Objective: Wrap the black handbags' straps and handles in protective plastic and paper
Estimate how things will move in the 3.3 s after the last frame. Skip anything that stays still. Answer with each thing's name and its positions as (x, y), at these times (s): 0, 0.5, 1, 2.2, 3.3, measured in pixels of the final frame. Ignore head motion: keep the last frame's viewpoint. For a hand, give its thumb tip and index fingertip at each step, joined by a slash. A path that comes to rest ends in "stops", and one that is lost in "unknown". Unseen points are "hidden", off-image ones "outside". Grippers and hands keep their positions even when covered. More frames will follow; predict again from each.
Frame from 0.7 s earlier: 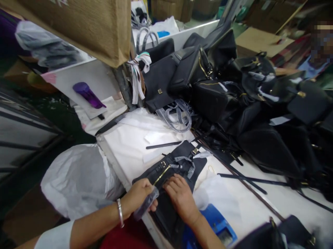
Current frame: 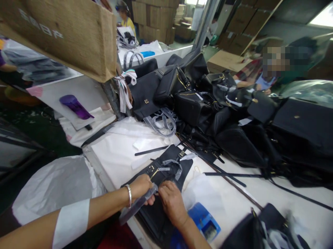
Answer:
plastic-wrapped long strap: (137, 205) (140, 196) (146, 189) (145, 187) (150, 184)
left hand: (157, 185)/(156, 192) (163, 177)/(158, 186) (167, 172)/(165, 180) (168, 168)/(167, 175) (171, 168)/(172, 173)
right hand: (158, 191)/(158, 196) (174, 175)/(171, 171) (174, 173)/(170, 171) (177, 176)/(175, 173) (178, 170)/(176, 170)

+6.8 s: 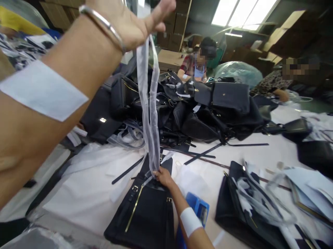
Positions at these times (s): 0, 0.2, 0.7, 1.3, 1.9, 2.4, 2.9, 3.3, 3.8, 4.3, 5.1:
plastic-wrapped long strap: (149, 104) (154, 123) (153, 126) (159, 125) (157, 129) (156, 128) (156, 126) (157, 128) (157, 129) (156, 126) (154, 126)
left hand: (106, 27)/(142, 38) (138, 72)/(151, 84) (159, 159)/(162, 158) (158, 160)/(160, 157) (164, 165)/(166, 166) (163, 173)/(162, 178) (161, 159)/(162, 159) (164, 158)/(166, 162) (164, 162)/(169, 165) (163, 174)/(168, 172) (154, 153)/(154, 157)
right hand: (154, 173)/(154, 173) (154, 169)/(155, 170) (158, 169)/(157, 168) (164, 168)/(162, 169) (163, 174)/(163, 175) (164, 171)/(166, 167) (163, 169)/(161, 174) (162, 172)/(159, 176) (164, 178)/(162, 178) (163, 166)/(161, 164) (153, 160)/(152, 163)

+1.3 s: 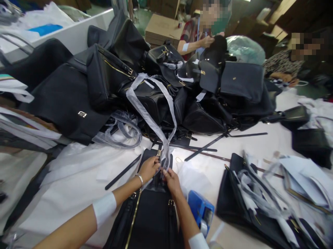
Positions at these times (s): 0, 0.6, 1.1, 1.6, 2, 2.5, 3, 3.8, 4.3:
plastic-wrapped long strap: (158, 121) (154, 126) (154, 126) (154, 125) (155, 127) (155, 127) (155, 123) stops
left hand: (157, 163)/(159, 158) (164, 167)/(166, 168) (163, 175)/(162, 180) (161, 163)/(162, 162) (165, 161)/(167, 165) (165, 165)/(170, 167) (164, 177)/(169, 174) (152, 156)/(153, 160) (157, 152)/(157, 157)
right hand: (165, 171)/(162, 170) (163, 178)/(164, 178) (165, 174)/(166, 168) (164, 173)/(162, 178) (162, 177)/(160, 180) (165, 180)/(163, 181) (164, 170)/(161, 167) (151, 164)/(150, 167) (151, 169)/(148, 174)

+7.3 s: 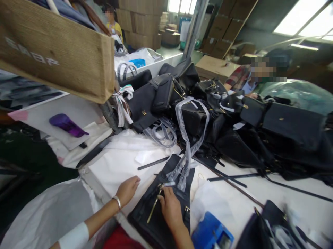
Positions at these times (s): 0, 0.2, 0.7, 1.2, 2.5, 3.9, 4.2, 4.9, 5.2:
small white wrapping paper: hidden hidden hidden hidden (220, 195) (229, 202) (221, 210) (195, 221) (184, 219)
left hand: (138, 186)/(141, 185) (142, 183)/(144, 180) (141, 178)/(141, 178) unknown
right hand: (161, 197)/(158, 190) (168, 212)/(163, 212) outside (256, 239)/(253, 234) (224, 193)/(223, 191) (241, 204)/(235, 197) (232, 214)/(226, 209) (201, 225)/(201, 214) (189, 221)/(191, 211)

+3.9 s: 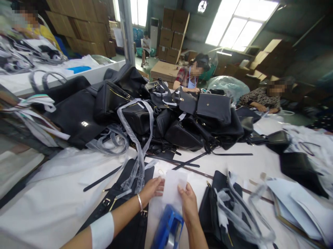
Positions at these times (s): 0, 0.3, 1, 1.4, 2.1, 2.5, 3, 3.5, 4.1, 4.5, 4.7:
black handbag with gold zipper: (123, 211) (123, 211) (123, 211) (123, 211) (108, 223) (112, 224) (109, 225) (108, 226) stops
small white wrapping paper: (174, 188) (163, 200) (139, 224) (129, 227) (75, 233) (86, 213) (77, 221) (74, 226) (76, 225) (73, 226) (73, 225)
right hand: (180, 186)/(179, 180) (170, 199)/(169, 196) (141, 226)/(149, 212) (130, 228)/(140, 214) (75, 228)/(83, 207) (83, 220)/(90, 206) (77, 218)/(88, 204) (84, 203)/(88, 202) (87, 202)/(91, 203) stops

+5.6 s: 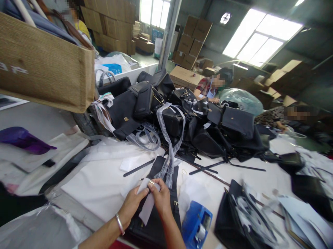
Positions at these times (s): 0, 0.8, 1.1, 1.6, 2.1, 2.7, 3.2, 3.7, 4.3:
black handbag with gold zipper: (154, 209) (155, 209) (154, 211) (155, 213) (160, 219) (157, 219) (160, 213) (165, 214) (166, 216)
small white wrapping paper: (146, 199) (145, 197) (145, 198) (150, 196) (154, 202) (160, 200) (153, 210) (155, 210) (156, 210)
left hand: (149, 188)/(152, 182) (150, 189)/(152, 190) (149, 191)/(153, 191) (154, 194)/(157, 197) (157, 200)/(157, 201) (149, 211)/(158, 199) (164, 209)/(161, 208) (165, 211)/(160, 211) (167, 211)/(161, 211)
right hand: (152, 184)/(151, 184) (151, 189)/(147, 188) (150, 189)/(147, 189) (156, 191)/(154, 192) (160, 197)/(157, 192) (164, 200)/(160, 194) (163, 209)/(163, 197) outside outside

